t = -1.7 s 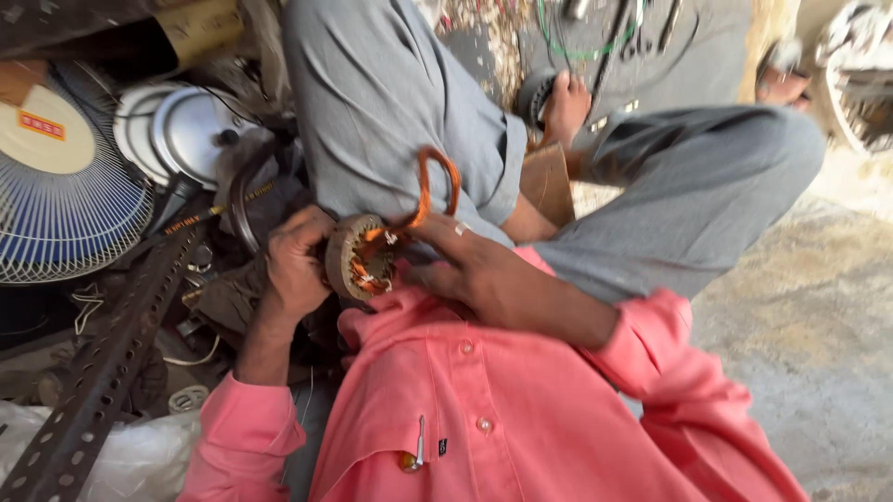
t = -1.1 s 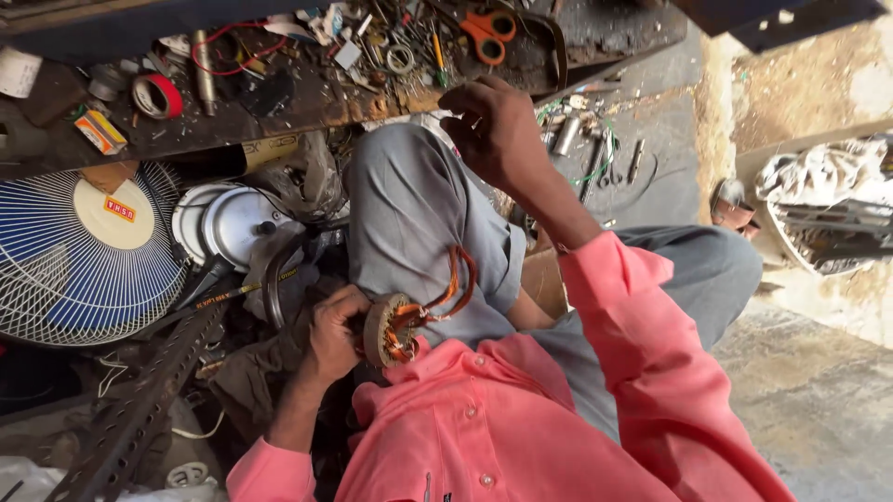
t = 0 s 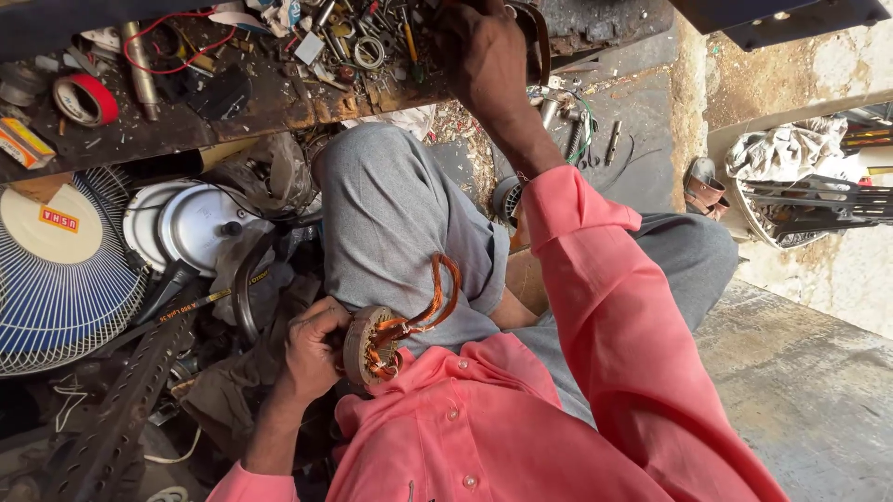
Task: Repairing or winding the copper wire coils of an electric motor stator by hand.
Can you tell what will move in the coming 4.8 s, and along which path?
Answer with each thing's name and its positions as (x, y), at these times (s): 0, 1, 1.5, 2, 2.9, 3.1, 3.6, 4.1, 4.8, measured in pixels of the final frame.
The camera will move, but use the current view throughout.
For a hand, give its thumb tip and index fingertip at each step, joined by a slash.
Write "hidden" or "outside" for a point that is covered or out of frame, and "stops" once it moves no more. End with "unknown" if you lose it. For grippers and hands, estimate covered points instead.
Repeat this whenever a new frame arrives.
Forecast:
motor stator with copper wire coils: (373, 347) (374, 335) (374, 335) (371, 335) (372, 326) (375, 328) (372, 329) (370, 331) (365, 332)
left hand: (365, 340)/(351, 329) (360, 333)/(349, 322) (358, 330)/(347, 323) (364, 322)/(344, 316) (371, 320)/(353, 314) (368, 318)/(349, 315) (375, 321)/(354, 316) (369, 322)/(355, 316) (372, 331)/(348, 318)
right hand: (442, 37)/(440, 15) (470, 80)/(467, 81) unknown

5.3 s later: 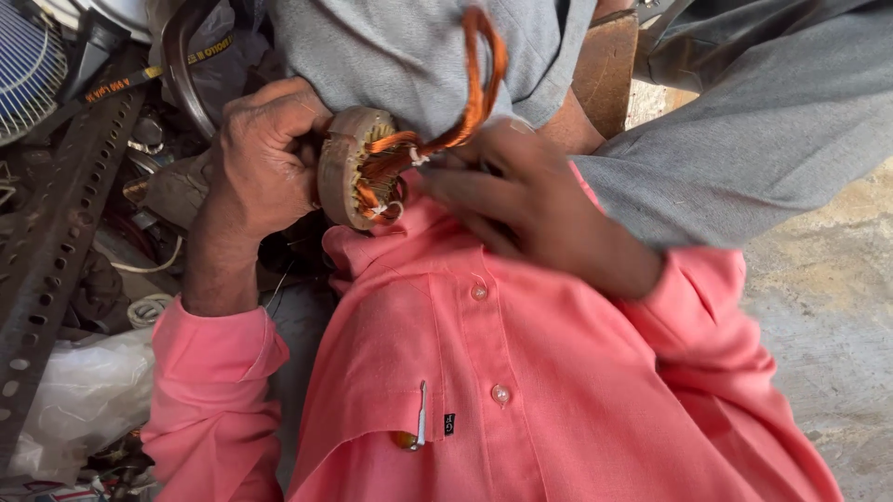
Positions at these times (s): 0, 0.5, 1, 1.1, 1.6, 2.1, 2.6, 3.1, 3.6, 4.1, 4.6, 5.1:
motor stator with copper wire coils: (359, 167) (346, 170) (346, 167) (346, 171) (354, 169) (352, 167) (351, 164) (343, 160) (355, 165) (363, 163) (368, 139) (366, 163)
left hand: (321, 139)/(323, 136) (332, 143)/(316, 141) (314, 137)/(306, 139) (320, 139)/(306, 140) (331, 143)/(311, 145) (334, 142)/(309, 143) (341, 138)/(312, 143) (351, 143)/(310, 133) (341, 137)/(317, 129) (348, 137)/(333, 121) (357, 150)/(355, 127) (365, 164)/(342, 153)
right hand: (453, 215)/(432, 198) (468, 264)/(475, 256) (416, 189)/(404, 165) (407, 191)/(396, 166) (403, 188)/(388, 160) (417, 192)/(389, 161) (419, 179)/(398, 159) (433, 184)/(390, 158) (435, 191)/(404, 158) (437, 163)/(401, 119) (420, 146)/(415, 108) (447, 179)/(414, 134)

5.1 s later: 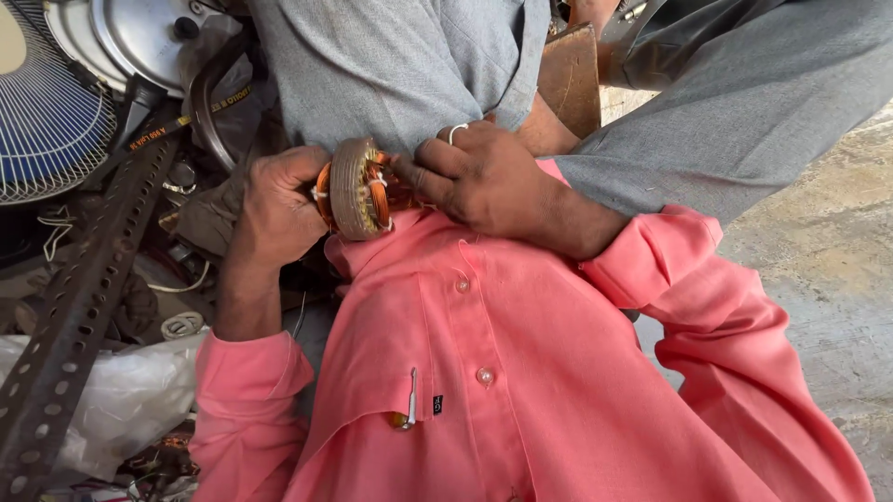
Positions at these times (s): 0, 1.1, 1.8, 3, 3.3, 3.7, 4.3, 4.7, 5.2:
motor stator with copper wire coils: (357, 190) (366, 192) (366, 198) (358, 174) (369, 178) (365, 175) (360, 194) (373, 192) (377, 204)
left hand: (359, 192)/(338, 185) (358, 195)/(363, 185) (374, 208)/(356, 178) (370, 177)/(344, 161) (369, 175)/(346, 173) (373, 178)/(348, 165) (346, 199)/(338, 202) (375, 204)/(364, 194) (387, 211)/(362, 206)
right hand: (427, 195)/(391, 159) (398, 179)/(394, 174) (426, 217)/(401, 196) (399, 168)/(388, 157) (419, 181)/(398, 160) (401, 177)/(398, 157) (404, 217)/(410, 189) (425, 205)/(406, 179) (422, 209)/(418, 182)

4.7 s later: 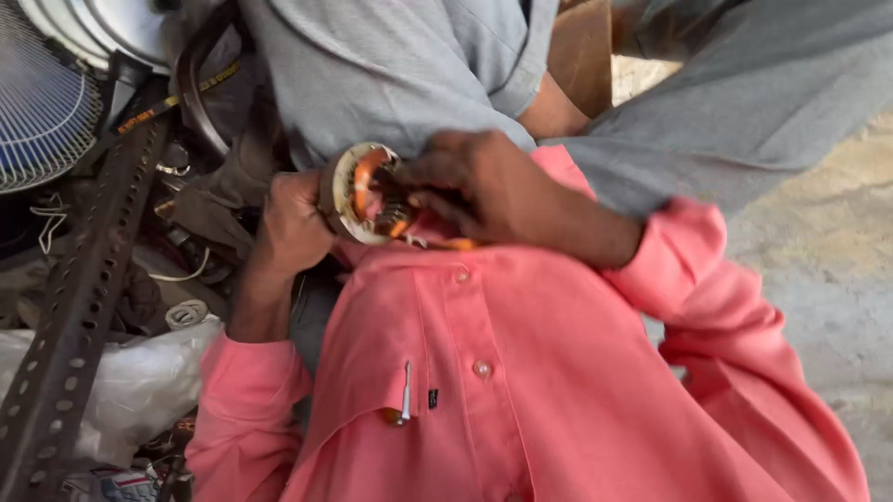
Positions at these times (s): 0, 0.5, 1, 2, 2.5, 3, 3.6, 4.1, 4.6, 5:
motor stator with copper wire coils: (364, 192) (370, 204) (376, 199) (382, 195) (381, 197) (382, 195) (386, 192) stops
left hand: (369, 203)/(358, 192) (381, 210)/(356, 205) (381, 202)/(361, 200) (381, 201)/(366, 176) (387, 209)/(372, 184) (386, 202)/(370, 180) (395, 201)/(373, 181) (393, 203)/(377, 190) (392, 198)/(372, 180) (392, 194)/(377, 179)
right hand: (416, 206)/(396, 180) (414, 210)/(409, 183) (429, 201)/(415, 175) (427, 188)/(414, 162) (435, 191)/(413, 166) (433, 196)/(419, 173) (428, 195)/(424, 171) (432, 198)/(424, 175) (430, 202)/(424, 175) (436, 199)/(438, 177)

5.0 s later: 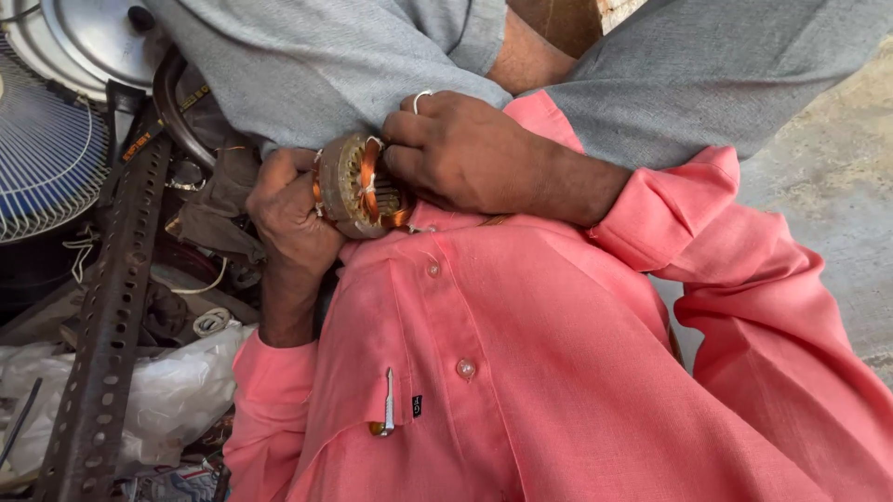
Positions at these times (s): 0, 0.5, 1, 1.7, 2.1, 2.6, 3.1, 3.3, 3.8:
left hand: (363, 183)/(342, 171) (364, 187)/(336, 172) (367, 187)/(337, 173) (366, 181)/(335, 170) (348, 178)/(322, 168) (357, 188)/(328, 176) (359, 196)/(333, 182) (355, 193)/(331, 191) (350, 187)/(324, 189)
right hand: (404, 185)/(401, 160) (399, 177)/(392, 156) (398, 177)/(389, 155) (392, 180)/(380, 160) (383, 176)/(378, 157) (388, 169)/(381, 156) (386, 183)/(369, 160) (387, 185)/(375, 161) (383, 178)/(389, 161)

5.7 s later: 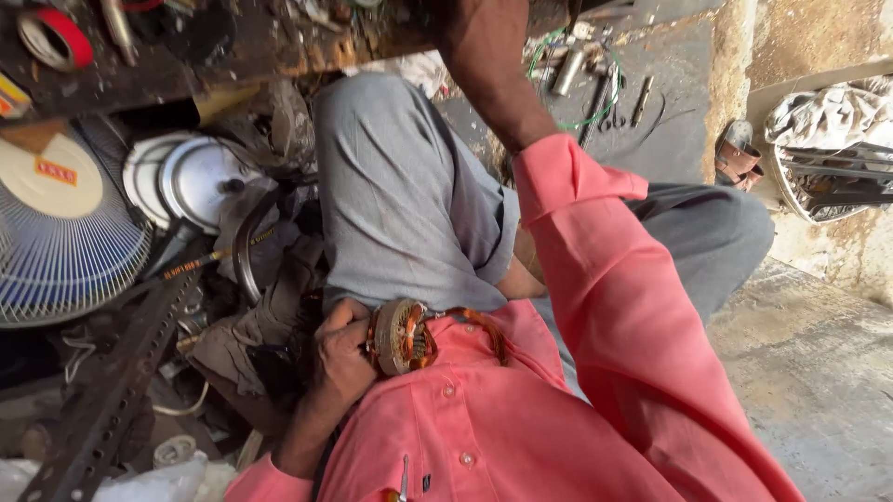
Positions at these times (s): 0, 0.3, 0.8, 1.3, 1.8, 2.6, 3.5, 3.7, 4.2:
motor stator with copper wire coils: (400, 336) (396, 328) (395, 317) stops
left hand: (386, 335)/(374, 332) (375, 326)/(365, 322) (392, 312)/(375, 313) (393, 314)/(375, 314) (393, 314)/(374, 317) (399, 314)/(378, 313) stops

